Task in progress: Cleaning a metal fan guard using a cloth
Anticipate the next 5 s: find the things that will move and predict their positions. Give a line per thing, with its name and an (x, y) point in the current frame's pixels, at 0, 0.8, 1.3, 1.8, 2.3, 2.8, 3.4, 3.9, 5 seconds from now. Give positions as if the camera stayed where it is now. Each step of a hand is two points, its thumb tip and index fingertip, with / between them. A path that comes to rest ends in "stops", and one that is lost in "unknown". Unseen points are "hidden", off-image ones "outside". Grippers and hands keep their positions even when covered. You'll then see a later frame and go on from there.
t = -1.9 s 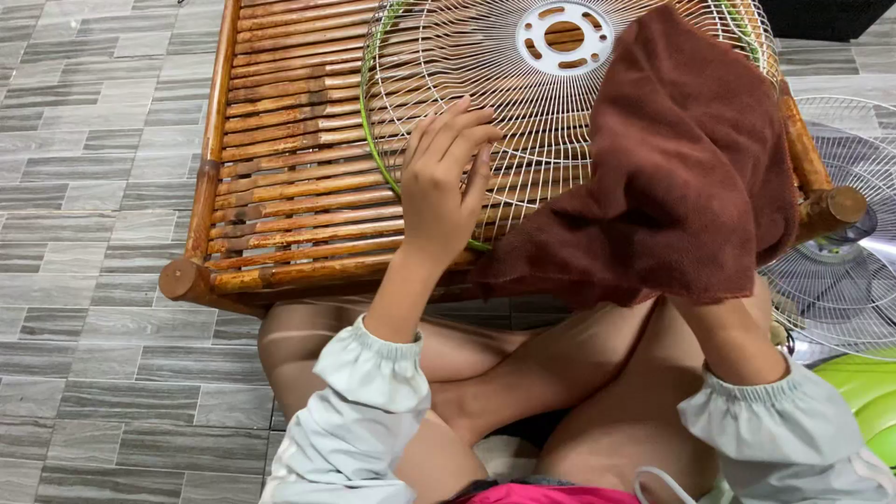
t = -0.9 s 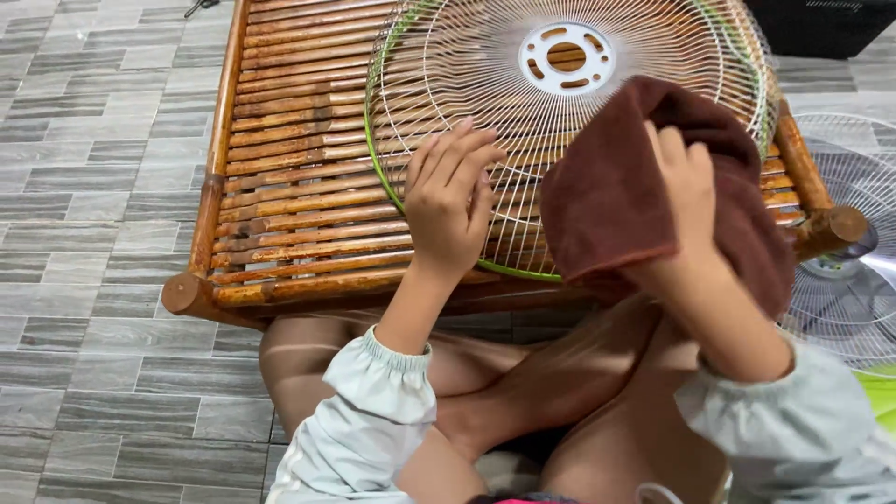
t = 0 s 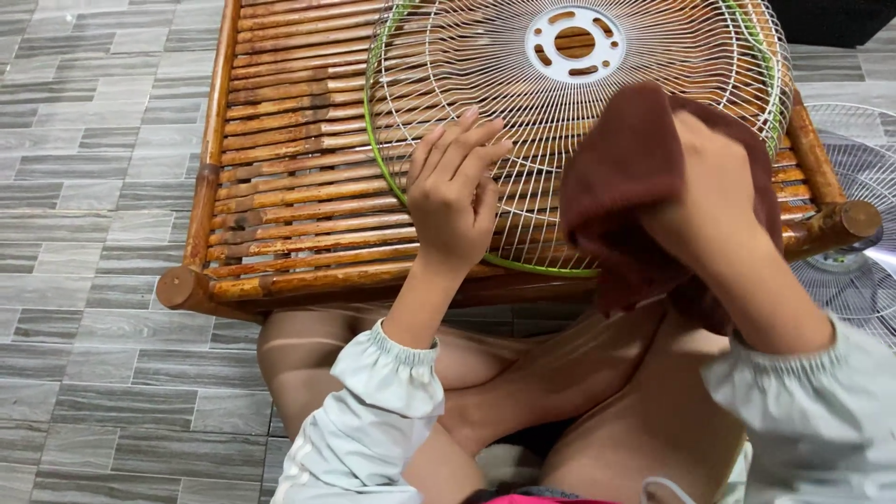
brown cloth: (644, 189) (651, 268) (741, 242) (647, 200) (710, 195) (702, 172) (658, 195) (633, 222) (625, 235)
white wire fan guard with green rim: (574, 64) (575, 68) (568, 67) (572, 69) (573, 65) (565, 69) (562, 74) (557, 70) (556, 71)
left hand: (484, 172)/(511, 146) (482, 173)/(508, 154) (483, 174)/(507, 154) (488, 174)/(509, 150) (484, 175)/(510, 151) (479, 175)/(504, 151) (499, 164)/(499, 153) (500, 153)/(497, 157) (502, 155)/(501, 156)
right hand: (629, 159)/(642, 140) (681, 279)/(693, 255) (688, 192)/(703, 154) (614, 227)/(665, 167) (731, 182)/(771, 122) (715, 87)/(738, 27) (599, 144)/(596, 94) (613, 191)/(621, 155) (611, 235)/(602, 182)

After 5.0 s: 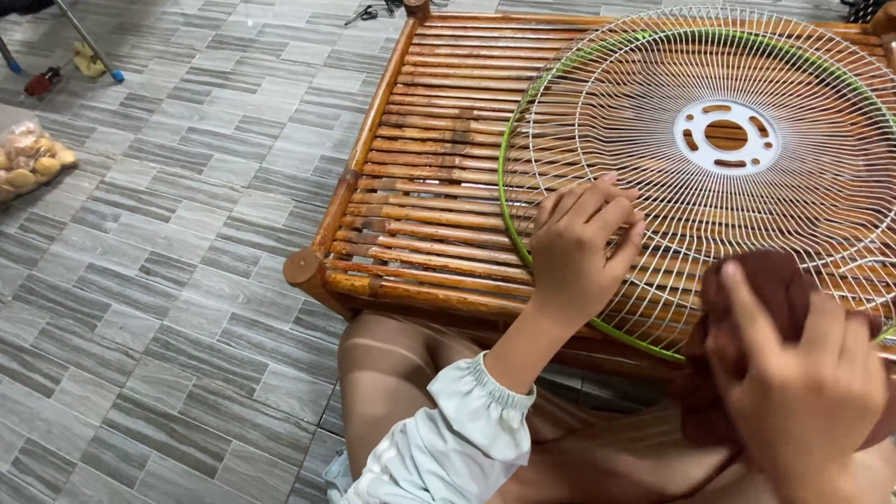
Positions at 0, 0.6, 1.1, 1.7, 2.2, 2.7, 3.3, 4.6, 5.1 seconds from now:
brown cloth: (749, 329) (722, 336) (743, 264) (683, 374) (728, 249) (726, 327) (746, 271) (772, 246) (820, 341)
left hand: (638, 221)/(635, 221) (645, 226)/(643, 226) (640, 218)/(642, 201) (642, 216)/(650, 204) (644, 223)/(650, 211) (635, 220)/(642, 209) (638, 228)/(649, 214) stops
right hand: (729, 325)/(733, 268) (732, 305)/(719, 263) (701, 179)/(726, 153) (640, 376)/(637, 370) (716, 172)/(731, 148) (713, 334)/(725, 298) (719, 174)/(738, 154) (745, 163)/(749, 138) (812, 358)/(837, 319)

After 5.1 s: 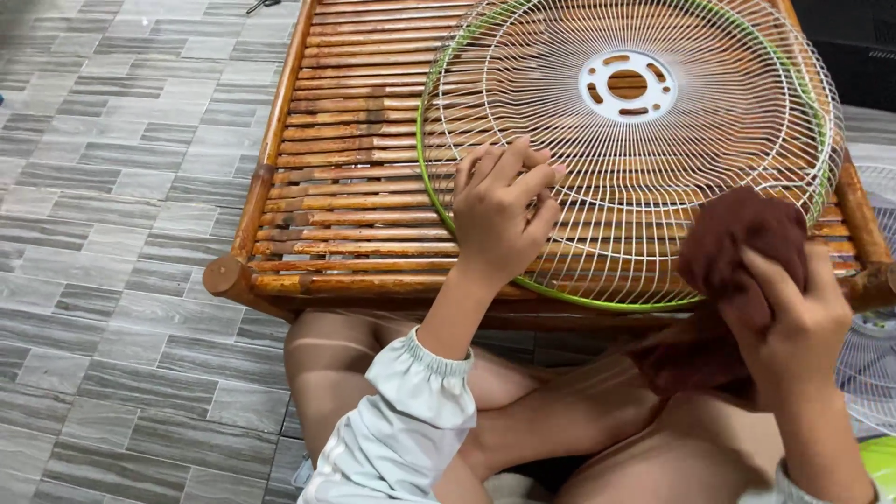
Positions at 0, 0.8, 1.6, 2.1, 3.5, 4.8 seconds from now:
brown cloth: (728, 273) (774, 243) (632, 192) (624, 291) (608, 268) (632, 270)
white wire fan guard with green rim: (627, 102) (632, 103) (570, 90) (573, 94) (573, 92) (565, 93)
left hand: (547, 192)/(563, 177) (520, 175)/(538, 168) (523, 155)/(502, 110) (498, 149)/(497, 147) (503, 161)/(503, 149) (499, 161)/(498, 155)
right hand: (724, 290)/(740, 251) (791, 258)/(805, 215) (570, 113)/(573, 101) (592, 294)/(585, 268) (555, 259)/(547, 246) (604, 306)/(612, 285)

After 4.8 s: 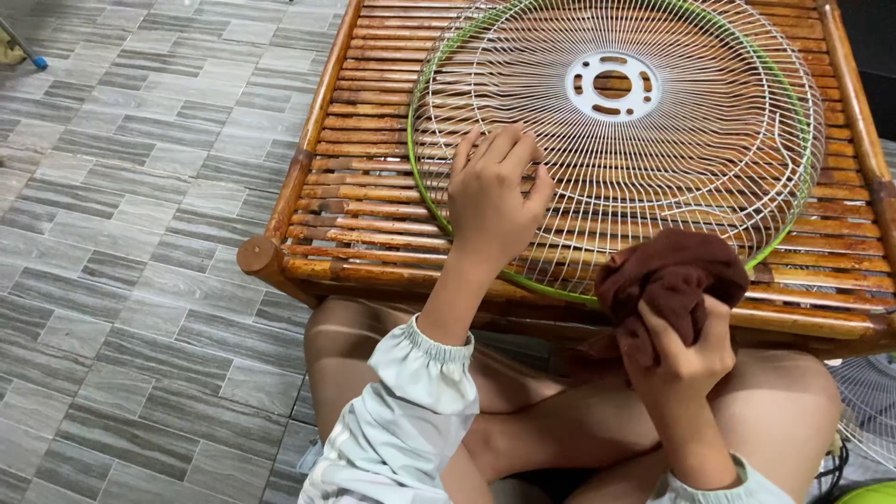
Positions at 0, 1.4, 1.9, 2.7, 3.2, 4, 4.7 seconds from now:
brown cloth: (665, 287) (646, 186) (703, 295) (681, 186) (707, 249) (721, 266) (671, 281)
white wire fan guard with green rim: (613, 102) (602, 103) (606, 107) (608, 109) (605, 107) (619, 113) (666, 141)
left hand: (539, 167)/(538, 161) (539, 168)/(537, 164) (537, 168)/(537, 167) (541, 174)/(545, 171) (538, 170)/(537, 172) (513, 152)/(519, 151) (585, 180)/(599, 161)
right hand: (633, 321)/(643, 301) (597, 139)/(631, 97) (684, 288)/(702, 252) (616, 124)/(627, 99) (690, 207)/(696, 171) (712, 222)/(720, 174) (677, 256)/(693, 220)

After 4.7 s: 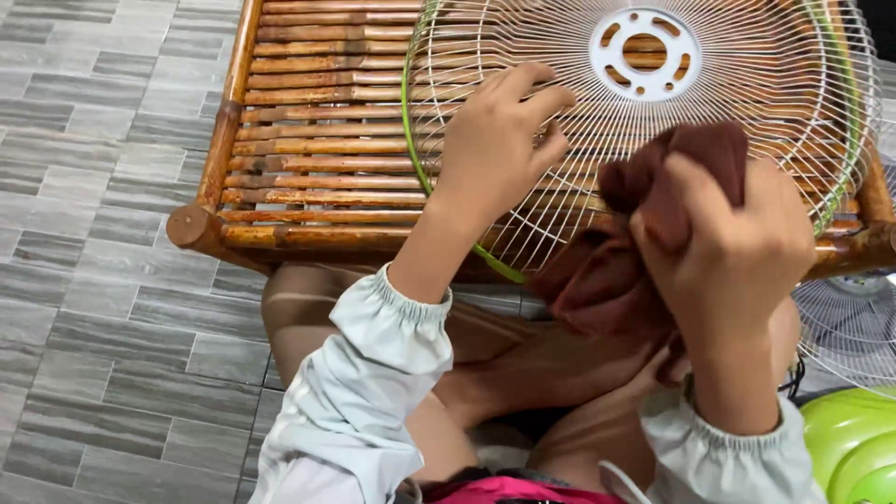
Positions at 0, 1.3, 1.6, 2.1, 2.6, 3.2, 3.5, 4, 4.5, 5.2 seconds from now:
brown cloth: (644, 231) (600, 114) (599, 166) (619, 253) (587, 212) (615, 131) (603, 139) (605, 91) (640, 201) (634, 237)
white wire fan guard with green rim: (640, 73) (541, 8) (547, 13) (550, 32) (547, 35) (548, 4) (540, 7) (543, 1) (543, 12) (539, 11)
left hand: (552, 123)/(566, 100) (475, 52)/(478, 41) (476, 57)/(481, 47) (478, 72)/(488, 58) (479, 69)/(485, 58) (481, 64)/(484, 56) (480, 66)/(476, 62) (477, 69)/(484, 50) (480, 61)/(481, 66) (478, 62)/(480, 73)
right hand: (651, 204)/(668, 163) (541, 35)/(570, 3) (589, 125)/(602, 80) (590, 231)/(598, 211) (548, 169)/(556, 158) (573, 34)/(578, 6) (561, 63)/(560, 40) (550, 1)/outside (621, 163)/(627, 135) (646, 218)/(644, 193)

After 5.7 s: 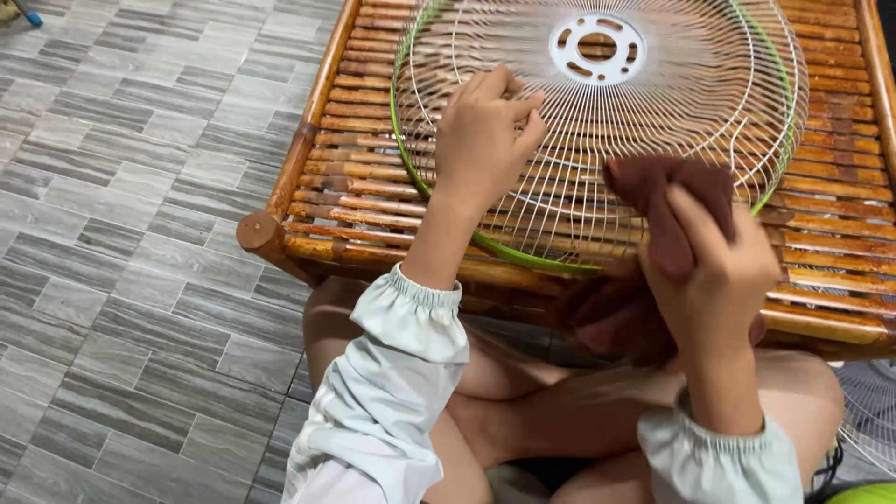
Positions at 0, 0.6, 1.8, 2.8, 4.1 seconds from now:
brown cloth: (658, 245) (668, 212) (659, 255) (732, 268) (738, 305)
white wire fan guard with green rim: (596, 64) (594, 66) (589, 60) (596, 63) (616, 81)
left hand: (533, 106)/(535, 111) (529, 112)/(535, 110) (529, 108)/(532, 106) (532, 118)/(541, 110) (601, 167)/(598, 131)
right hand: (654, 240)/(668, 193) (665, 174)/(669, 137) (648, 188)/(657, 162) (740, 236)/(722, 186) (778, 278)/(798, 251)

